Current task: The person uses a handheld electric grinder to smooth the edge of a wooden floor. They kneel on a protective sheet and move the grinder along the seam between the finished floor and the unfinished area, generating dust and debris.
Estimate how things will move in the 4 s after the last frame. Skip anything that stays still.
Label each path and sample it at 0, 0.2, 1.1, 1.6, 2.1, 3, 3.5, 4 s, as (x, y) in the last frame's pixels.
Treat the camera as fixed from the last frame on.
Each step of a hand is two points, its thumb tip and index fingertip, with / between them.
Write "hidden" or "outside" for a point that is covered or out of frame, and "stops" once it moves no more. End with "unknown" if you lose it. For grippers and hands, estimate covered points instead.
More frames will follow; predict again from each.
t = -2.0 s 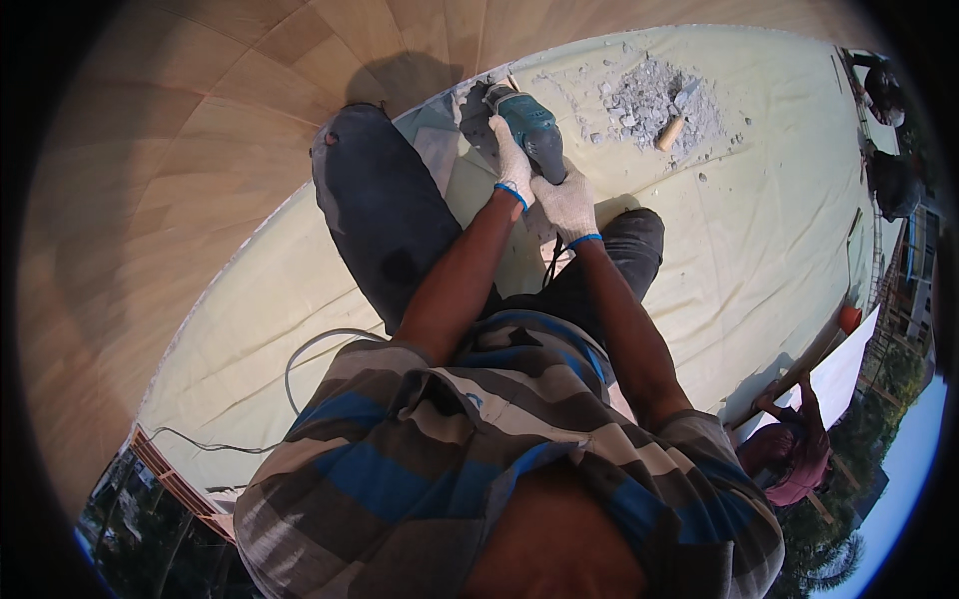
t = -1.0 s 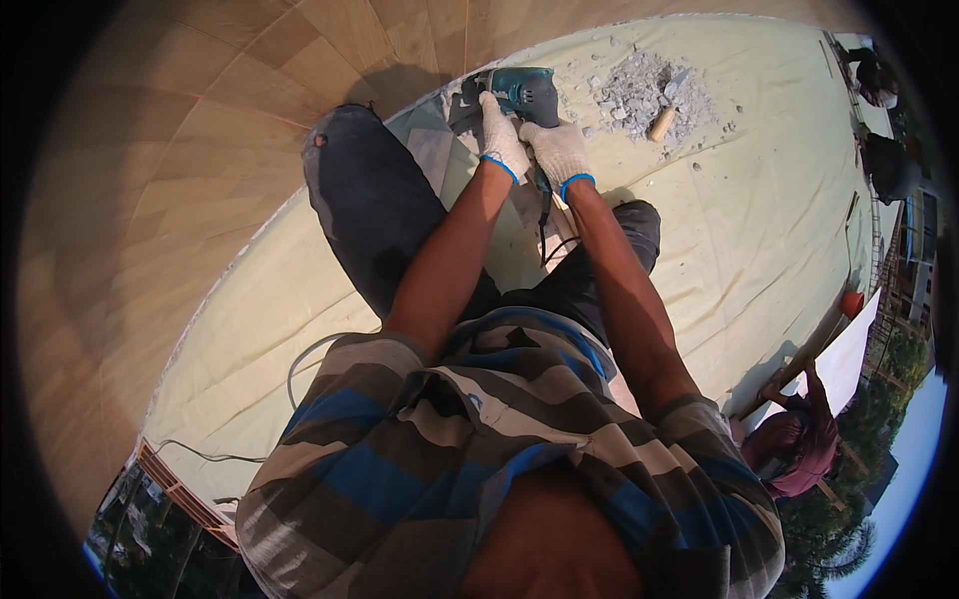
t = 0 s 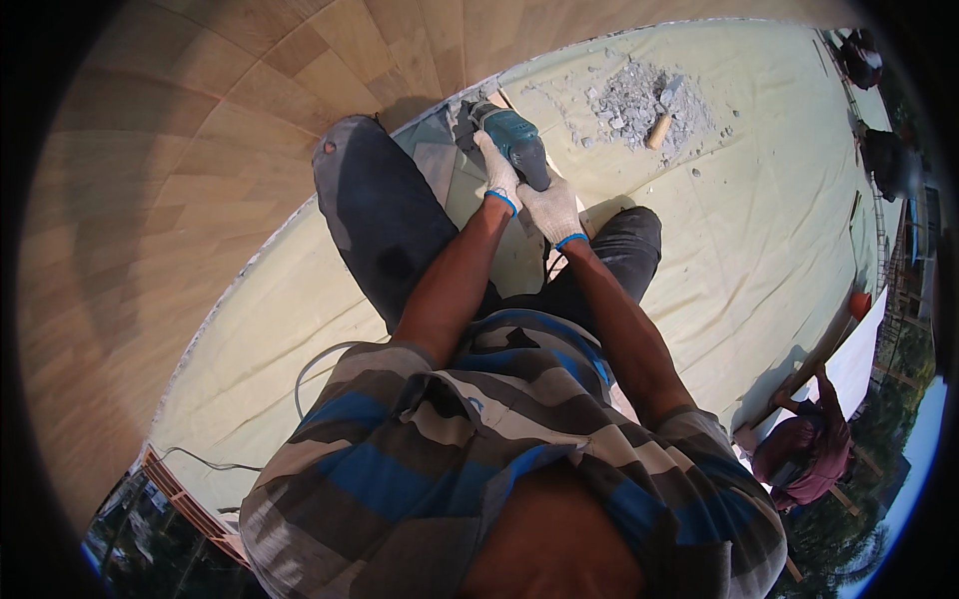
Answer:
teal corded power tool: (512, 138) (524, 135) (525, 124) (544, 104) (553, 108) (513, 142) (519, 146) (520, 140)
left hand: (472, 129)/(515, 121) (467, 129)/(513, 119) (489, 116)/(532, 118) (501, 103)/(553, 119) (507, 109)/(555, 132) (465, 138)/(510, 130) (471, 144)/(523, 143) (477, 135)/(524, 131)
right hand: (523, 187)/(527, 177) (525, 178)/(531, 172) (534, 172)/(541, 163) (548, 139)/(548, 154) (557, 137)/(552, 144) (531, 191)/(535, 173) stops

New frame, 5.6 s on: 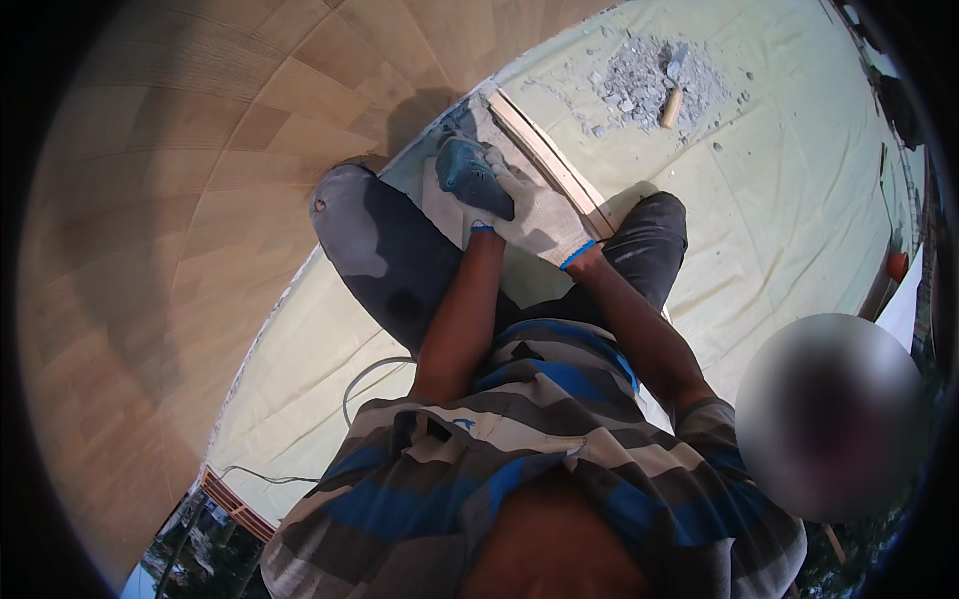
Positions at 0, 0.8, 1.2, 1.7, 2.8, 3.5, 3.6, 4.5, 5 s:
teal corded power tool: (468, 171) (430, 165) (461, 167) (497, 155) (480, 170) (485, 164) (490, 166) (459, 172) (426, 162)
left hand: (456, 167)/(474, 152) (447, 157)/(474, 145) (447, 165)/(473, 151) (456, 156)/(503, 143) (444, 171)/(478, 146) (452, 170)/(482, 146) (451, 169)/(481, 146) (464, 163)/(478, 149) (446, 159)/(450, 145)
right hand: (489, 220)/(490, 176) (450, 207)/(460, 184) (491, 217)/(498, 175) (527, 204)/(528, 179) (512, 220)/(514, 201) (507, 214)/(508, 190) (510, 217)/(511, 188) (480, 222)/(491, 174) (450, 191)/(453, 171)

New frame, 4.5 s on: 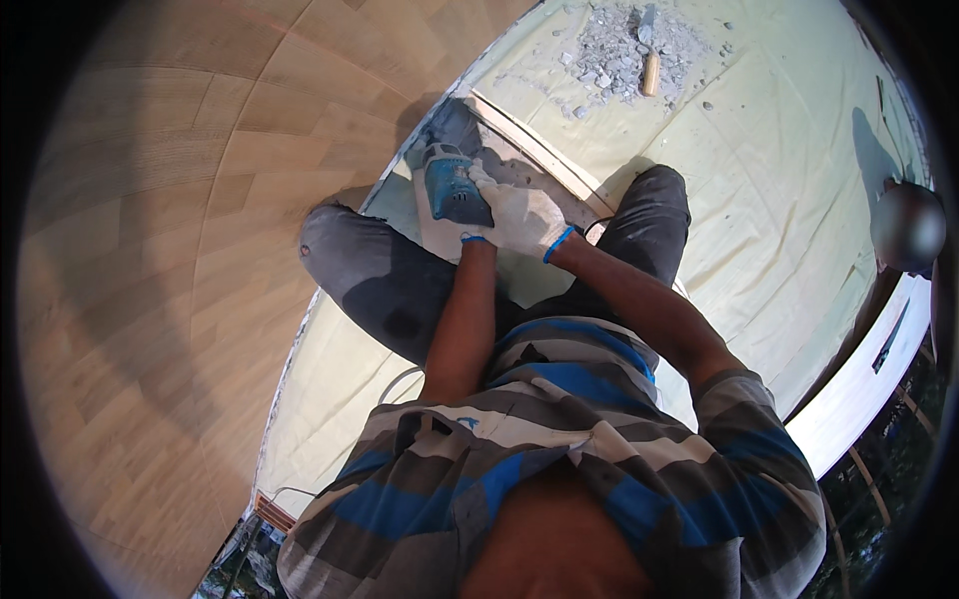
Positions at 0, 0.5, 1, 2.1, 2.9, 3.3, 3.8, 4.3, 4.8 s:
teal corded power tool: (451, 184) (419, 179) (465, 177) (481, 160) (477, 137) (427, 165) (426, 172) (436, 171) (459, 174)
left hand: (459, 172)/(469, 156) (441, 171)/(442, 157) (438, 184)/(466, 164) (475, 171)/(510, 158) (439, 159)/(480, 137) (398, 172)/(435, 161) (402, 187)/(425, 172) (419, 176)/(451, 165) (422, 169)/(446, 151)
right hand: (474, 232)/(480, 182) (443, 205)/(444, 184) (481, 220)/(492, 189) (517, 202)/(514, 188) (494, 172)/(502, 171) (437, 203)/(455, 188) (430, 208)/(447, 199) (449, 211)/(466, 201) (480, 227)/(492, 167)

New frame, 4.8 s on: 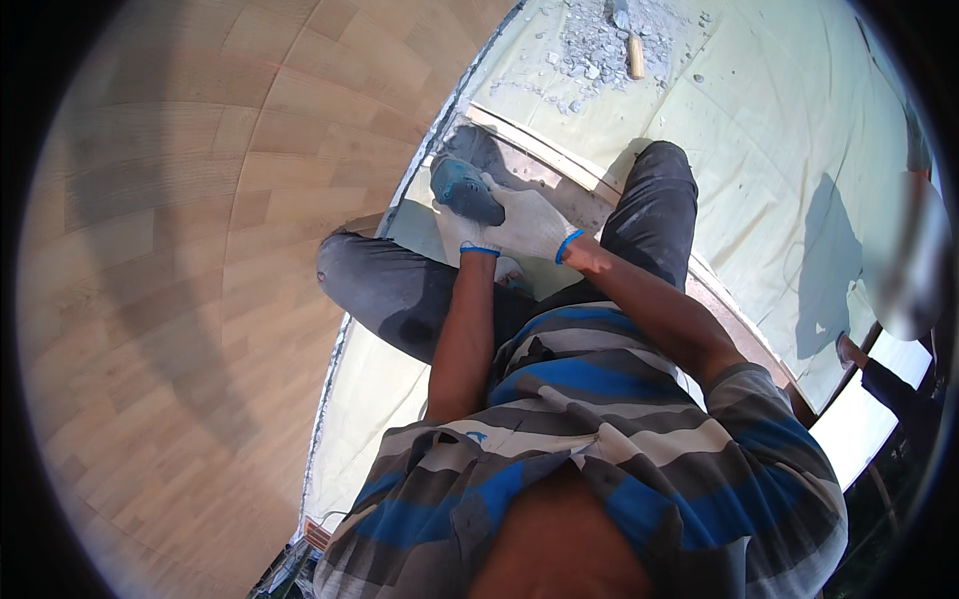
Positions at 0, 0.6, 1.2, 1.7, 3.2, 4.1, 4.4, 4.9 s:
teal corded power tool: (462, 186) (482, 183) (486, 192) (491, 190) (439, 195) (422, 185) (433, 189) (471, 173)
left hand: (428, 186)/(449, 166) (464, 192)/(493, 172) (455, 189)/(480, 173) (461, 186)/(491, 171) (421, 194)/(453, 171) (405, 193)/(428, 181) (417, 194)/(443, 177) (474, 171)/(493, 158)
right hand: (485, 233)/(491, 173) (517, 221)/(508, 196) (521, 241)/(519, 215) (533, 234)/(525, 210) (467, 233)/(475, 219) (444, 216)/(449, 214) (457, 218)/(467, 199) (505, 203)/(513, 193)

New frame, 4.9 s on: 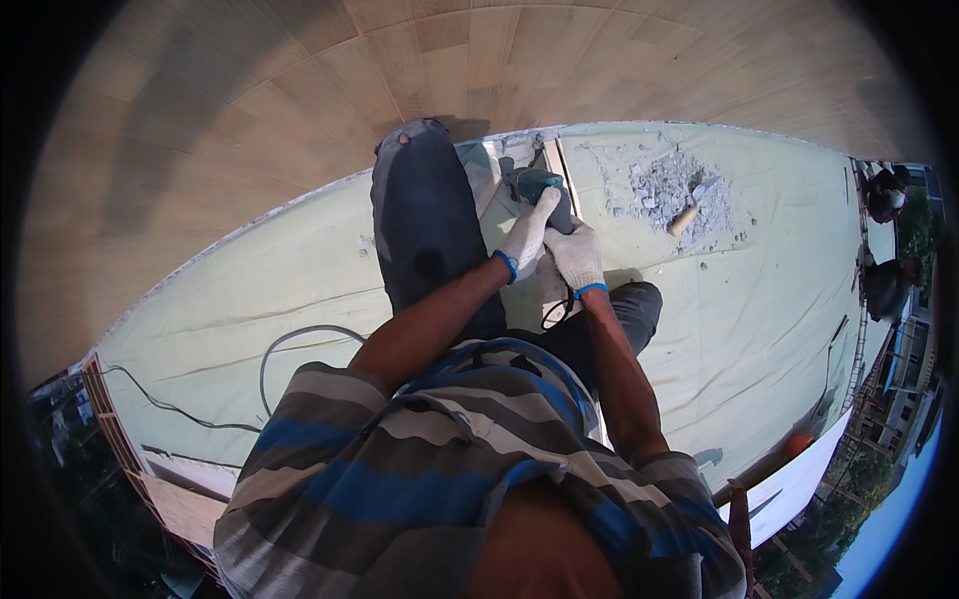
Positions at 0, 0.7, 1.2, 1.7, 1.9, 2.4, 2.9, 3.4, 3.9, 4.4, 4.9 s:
teal corded power tool: (542, 190) (548, 179) (564, 171) (559, 212) (569, 201) (584, 162) (578, 162) (604, 158) (617, 147) (612, 147) (609, 149)
left hand: (549, 191)/(561, 196) (526, 179)/(558, 183) (540, 168)/(569, 174) (532, 193)/(568, 200) (544, 185)/(579, 190) (570, 153)/(594, 159) (568, 153)/(592, 159) (588, 161)/(608, 176) (596, 177)/(586, 196) (571, 165)/(569, 190) (545, 153)/(549, 184)
right hand: (548, 231)/(552, 230) (553, 230)/(559, 220) (569, 217)/(571, 216) (560, 237)/(565, 236) (574, 233)/(575, 235) (594, 204)/(594, 205) (594, 205)/(594, 206) (619, 189)/(615, 193) (630, 165)/(628, 173) (615, 161)/(610, 168) (608, 166)/(602, 168)

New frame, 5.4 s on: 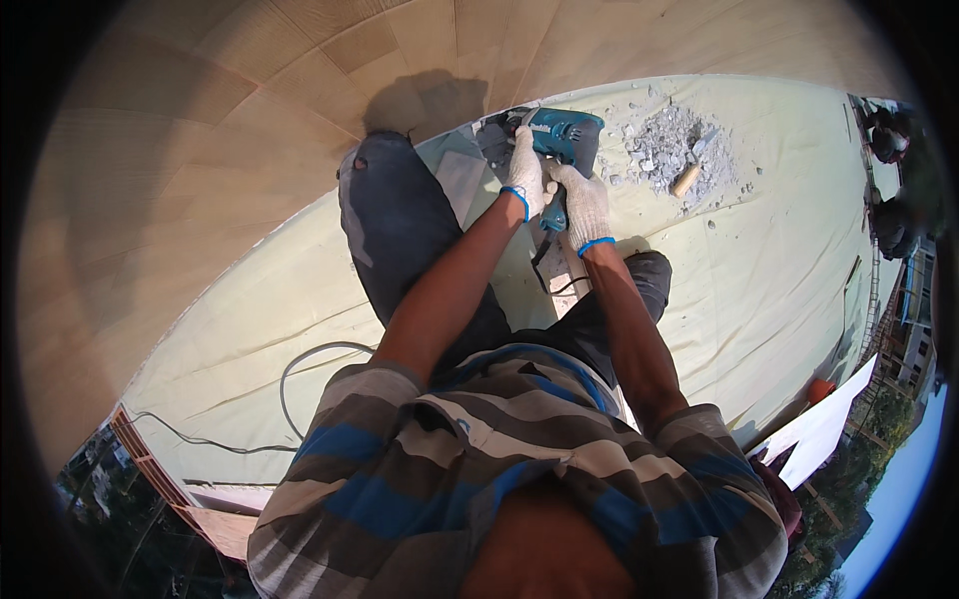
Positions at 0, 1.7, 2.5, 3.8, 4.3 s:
teal corded power tool: (562, 135) (553, 167) (483, 169) (467, 165) (462, 155)
left hand: (517, 124)/(551, 150) (502, 156)/(549, 159) (468, 168)/(490, 156) (446, 163)/(478, 154) (433, 152)/(477, 147)
right hand: (555, 167)/(550, 168) (558, 227)/(553, 218) (502, 224)/(516, 180) (476, 210)/(504, 173) (478, 191)/(501, 155)

